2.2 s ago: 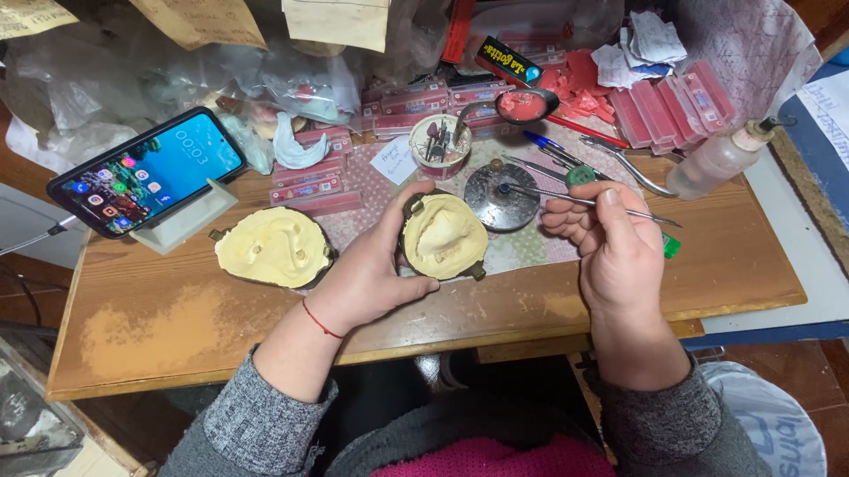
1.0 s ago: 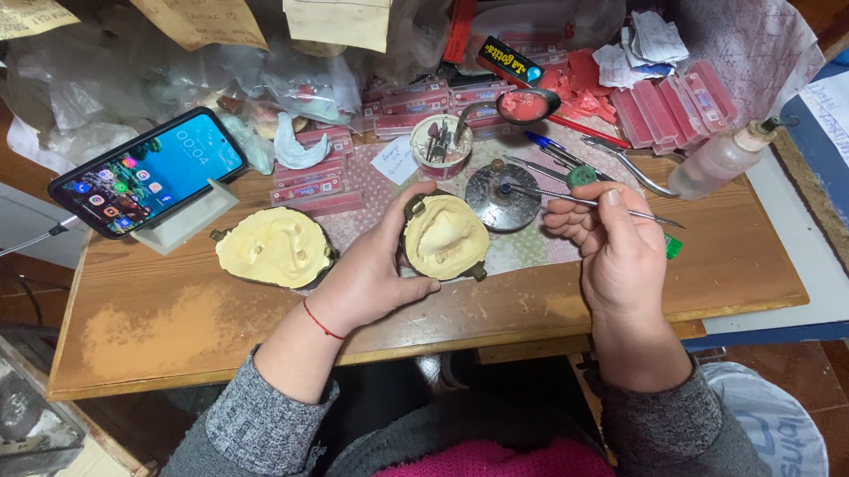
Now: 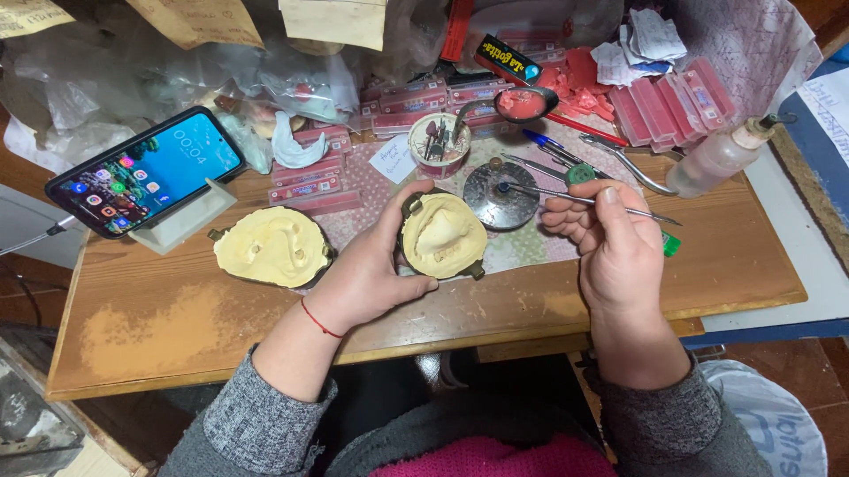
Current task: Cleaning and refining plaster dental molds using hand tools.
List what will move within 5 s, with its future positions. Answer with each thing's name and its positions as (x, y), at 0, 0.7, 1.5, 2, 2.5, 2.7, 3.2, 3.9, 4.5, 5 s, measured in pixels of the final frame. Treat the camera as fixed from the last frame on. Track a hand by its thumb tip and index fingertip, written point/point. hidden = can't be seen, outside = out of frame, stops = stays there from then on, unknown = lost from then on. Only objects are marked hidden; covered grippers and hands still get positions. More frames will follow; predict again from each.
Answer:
thin metal carving tool: (592, 203) (592, 203) (593, 202) (593, 203) (593, 203) (593, 203) (593, 202) (592, 203) (534, 288) (526, 292)
right hand: (612, 188)/(579, 189) (613, 189)/(580, 189) (613, 189)/(580, 189) (616, 188)/(582, 189) (613, 189)/(580, 189) (612, 189)/(580, 189) (613, 189)/(580, 190) (614, 189)/(581, 189) (548, 285)/(523, 281) (532, 289)/(511, 285)

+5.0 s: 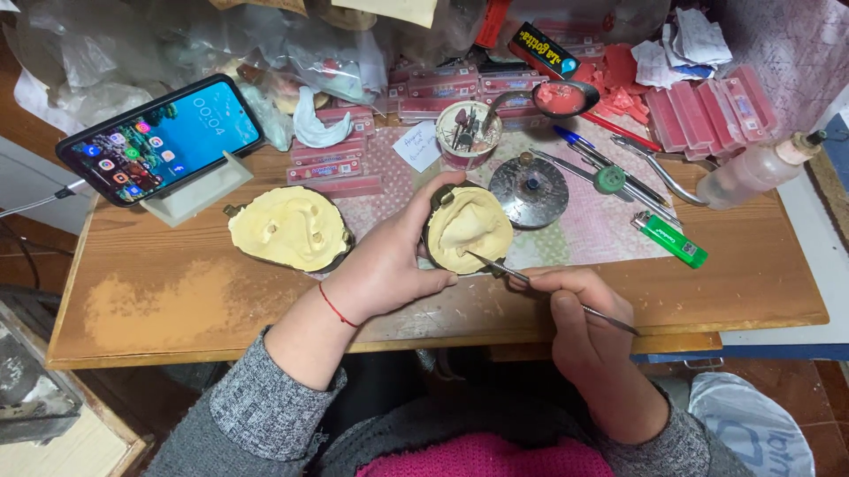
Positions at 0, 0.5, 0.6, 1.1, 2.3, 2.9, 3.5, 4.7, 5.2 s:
thin metal carving tool: (553, 291) (544, 303) (539, 306) (527, 272) (517, 258) (537, 247) (547, 276) (573, 277) (576, 285)
right hand: (560, 289)/(536, 283) (540, 293)/(527, 289) (530, 295)/(521, 291) (504, 256)/(506, 266) (498, 253)/(493, 251) (518, 229)/(512, 242) (542, 275)/(511, 263) (580, 272)/(542, 276) (567, 283)/(539, 278)

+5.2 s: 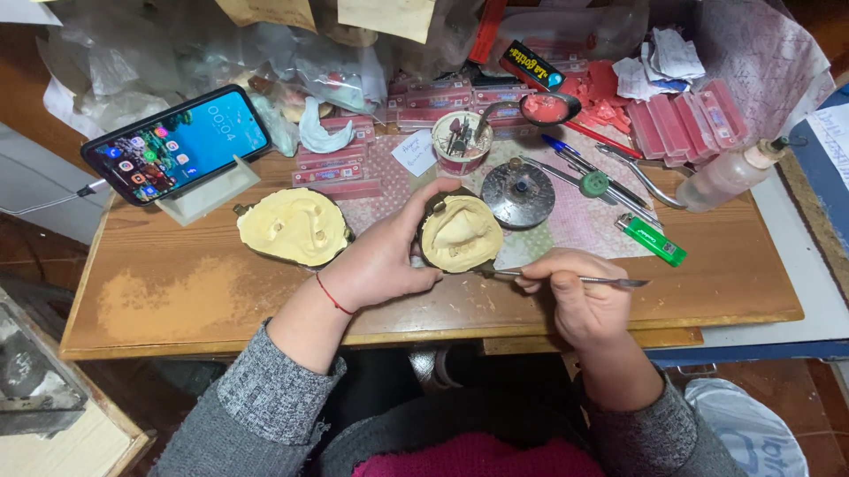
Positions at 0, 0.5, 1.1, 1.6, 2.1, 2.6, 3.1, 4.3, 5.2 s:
thin metal carving tool: (564, 277) (617, 255) (616, 199) (608, 202) stops
right hand: (555, 275)/(530, 272) (613, 236)/(575, 242) (627, 183)/(597, 186) (635, 185)/(593, 190) stops

